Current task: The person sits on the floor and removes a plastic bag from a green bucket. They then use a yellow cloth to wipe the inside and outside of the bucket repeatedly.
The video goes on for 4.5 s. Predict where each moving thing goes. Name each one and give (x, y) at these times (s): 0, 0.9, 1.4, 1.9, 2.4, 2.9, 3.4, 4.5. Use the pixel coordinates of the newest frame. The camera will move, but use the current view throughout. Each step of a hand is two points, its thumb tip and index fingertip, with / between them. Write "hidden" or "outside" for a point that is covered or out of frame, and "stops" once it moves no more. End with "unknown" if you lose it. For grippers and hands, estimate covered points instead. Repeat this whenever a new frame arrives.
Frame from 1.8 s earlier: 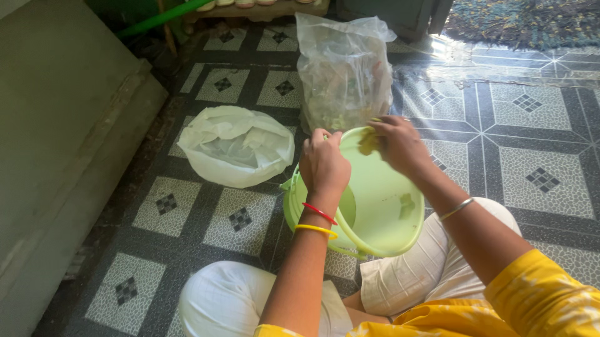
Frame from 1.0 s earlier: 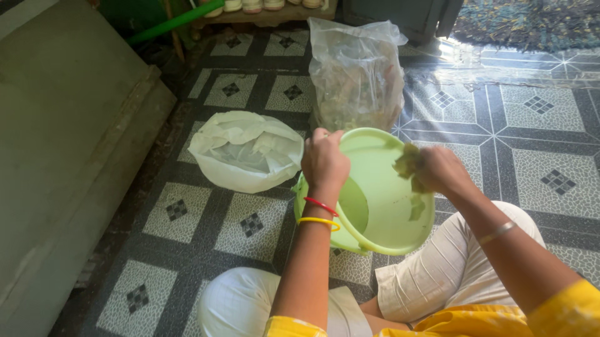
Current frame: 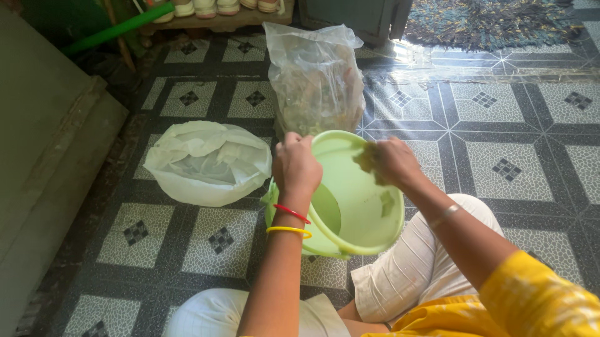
green plastic bucket: (337, 197) (337, 204) (337, 198) (342, 211) (339, 200) (339, 198) (342, 196) (336, 207)
yellow cloth: (367, 159) (332, 146) (395, 186) (349, 145) (363, 157) (382, 176) (366, 151) (338, 152)
left hand: (307, 154)/(312, 141) (312, 151)/(317, 142) (311, 152)/(319, 140) (329, 147)/(333, 143) (302, 158)/(306, 145) (298, 162)/(301, 145) (291, 195)/(283, 181) (326, 160)/(330, 143)
right hand: (364, 160)/(367, 165) (339, 145)/(333, 135) (392, 182)/(398, 181) (359, 149)/(352, 134) (363, 157)/(365, 136) (384, 168)/(383, 177) (369, 144)/(364, 137) (347, 153)/(341, 132)

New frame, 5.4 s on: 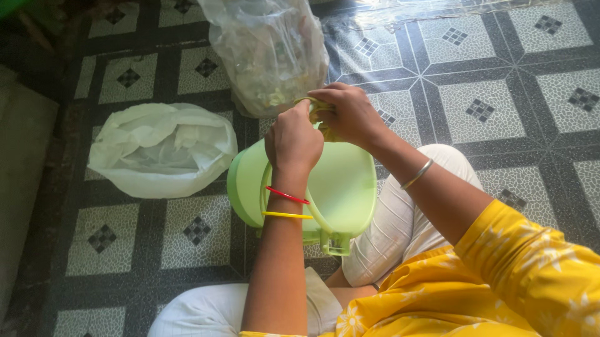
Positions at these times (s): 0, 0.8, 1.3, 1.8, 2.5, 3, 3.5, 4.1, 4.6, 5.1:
green plastic bucket: (309, 183) (307, 188) (306, 177) (306, 173) (310, 180) (299, 177) (304, 177) (301, 180) (312, 182) (306, 178)
yellow cloth: (319, 114) (319, 120) (353, 139) (361, 149) (328, 116) (363, 157) (340, 122) (350, 150) (297, 102) (361, 160)
left hand: (306, 123)/(310, 99) (303, 128)/(311, 103) (286, 127)/(293, 101) (286, 119)/(290, 94) (303, 126)/(311, 103) (262, 132)/(263, 106) (279, 128)/(281, 106) (272, 132)/(274, 105) (308, 124)/(307, 119) (291, 128)/(293, 107)
right hand: (321, 115)/(313, 95) (325, 122)/(316, 97) (350, 132)/(353, 128) (354, 142)/(360, 139) (331, 118)/(328, 103) (360, 153)/(358, 149) (336, 128)/(332, 101) (345, 141)/(351, 136) (310, 123)/(304, 103) (363, 152)/(362, 149)

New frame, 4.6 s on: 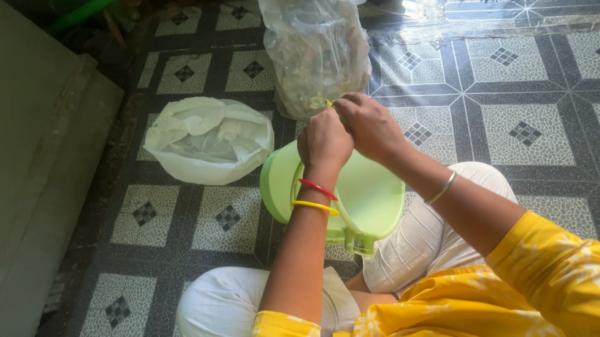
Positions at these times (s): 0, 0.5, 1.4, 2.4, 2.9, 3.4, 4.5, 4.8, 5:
green plastic bucket: (337, 183) (333, 179) (326, 184) (325, 183) (330, 190) (331, 183) (337, 177) (339, 178) (334, 180)
yellow cloth: (331, 105) (387, 168) (379, 171) (387, 179) (330, 122) (391, 180) (381, 155) (359, 134) (340, 116)
left hand: (340, 126)/(339, 122) (324, 129)/(328, 109) (294, 141)/(298, 123) (304, 134)/(311, 111) (329, 105)/(306, 98) (334, 114)/(335, 108) (344, 103)/(343, 115) (349, 83)/(302, 69) (344, 97)/(300, 76)
right hand: (342, 126)/(338, 106) (391, 160)/(390, 157) (386, 166)/(386, 167) (392, 170)/(395, 170) (333, 130)/(328, 111) (398, 173)/(403, 175) (382, 152)/(388, 149) (338, 132)/(336, 118) (342, 125)/(340, 103)

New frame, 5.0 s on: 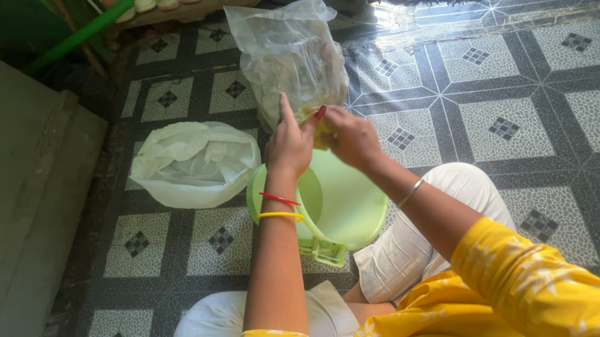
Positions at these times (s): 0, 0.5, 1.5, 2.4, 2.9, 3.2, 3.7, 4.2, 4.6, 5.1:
yellow cloth: (320, 129) (366, 167) (372, 180) (364, 167) (342, 136) (320, 132) (377, 180) (307, 135) (373, 181) (357, 167)
left hand: (321, 112)/(277, 94) (319, 117)/(295, 95) (308, 121)/(290, 87) (288, 122)/(246, 95) (335, 124)/(316, 105) (321, 118)/(283, 90) (305, 123)/(305, 118) (311, 122)/(266, 93) (290, 124)/(278, 110) (296, 117)/(258, 98)
right hand: (323, 137)/(318, 117) (368, 166)/(377, 162) (377, 173)/(381, 174) (370, 163)/(365, 157) (339, 130)/(339, 116) (317, 138)/(308, 115) (383, 173)/(382, 169) (308, 144)/(294, 123) (381, 175)/(387, 178) (299, 151)/(286, 139)

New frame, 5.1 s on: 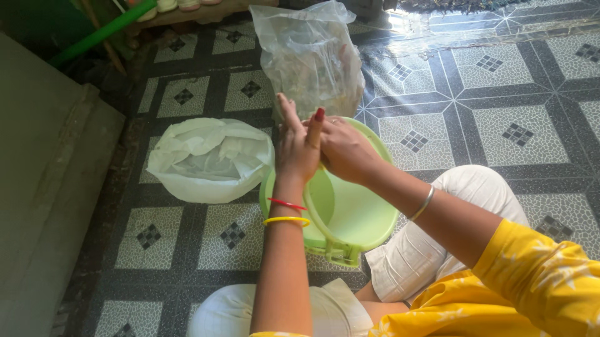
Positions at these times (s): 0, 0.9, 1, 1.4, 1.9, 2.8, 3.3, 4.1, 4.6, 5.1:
green plastic bucket: (330, 195) (332, 195) (333, 195) (330, 192) (333, 198) (332, 184) (324, 183) (318, 183) (318, 180) (322, 182)
yellow cloth: (370, 168) (339, 137) (344, 140) (364, 150) (375, 158) (394, 173) (349, 205) (372, 201) (376, 203) (378, 206)
left hand: (316, 114)/(277, 96) (324, 119)/(298, 107) (328, 117)/(285, 98) (330, 120)/(271, 91) (347, 114)/(301, 90) (317, 125)/(308, 114) (304, 126)/(285, 106) (302, 134)/(302, 111) (303, 129)/(305, 107) (308, 133)/(312, 108)
right hand: (316, 149)/(304, 136) (342, 132)/(340, 116) (321, 151)/(309, 136) (366, 145)/(366, 137) (336, 147)/(327, 123) (401, 174)/(395, 162) (338, 209)/(326, 198) (376, 209)/(370, 206) (384, 204)/(375, 201) (387, 204)/(379, 204)

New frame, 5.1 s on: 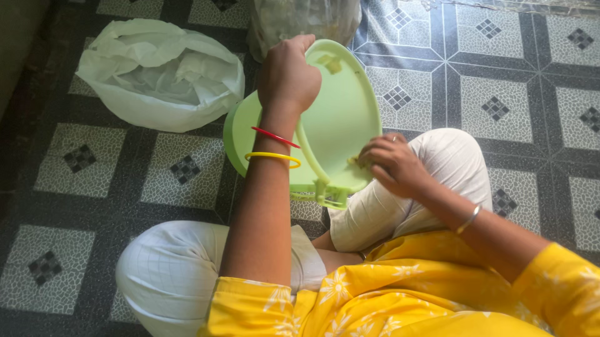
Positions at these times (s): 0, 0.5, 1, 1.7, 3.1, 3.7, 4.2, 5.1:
green plastic bucket: (307, 127) (309, 124) (306, 122) (310, 119) (297, 123) (300, 123) (301, 121) (291, 116)
yellow cloth: (360, 163) (349, 181) (338, 192) (323, 177) (313, 174) (307, 162) (339, 183) (295, 143)
left hand: (302, 64)/(312, 36) (297, 61)/(310, 33) (290, 60)/(303, 33) (276, 86)/(257, 37) (277, 74)/(279, 50) (276, 79)/(280, 53) (271, 81)/(278, 53) (265, 67)/(273, 42)
right hand: (371, 162)/(362, 161) (360, 194)/(348, 175) (353, 203)/(333, 181) (320, 191)/(315, 171) (307, 154)/(289, 151) (294, 165)/(293, 154) (327, 196)/(321, 181) (282, 157)/(288, 138)

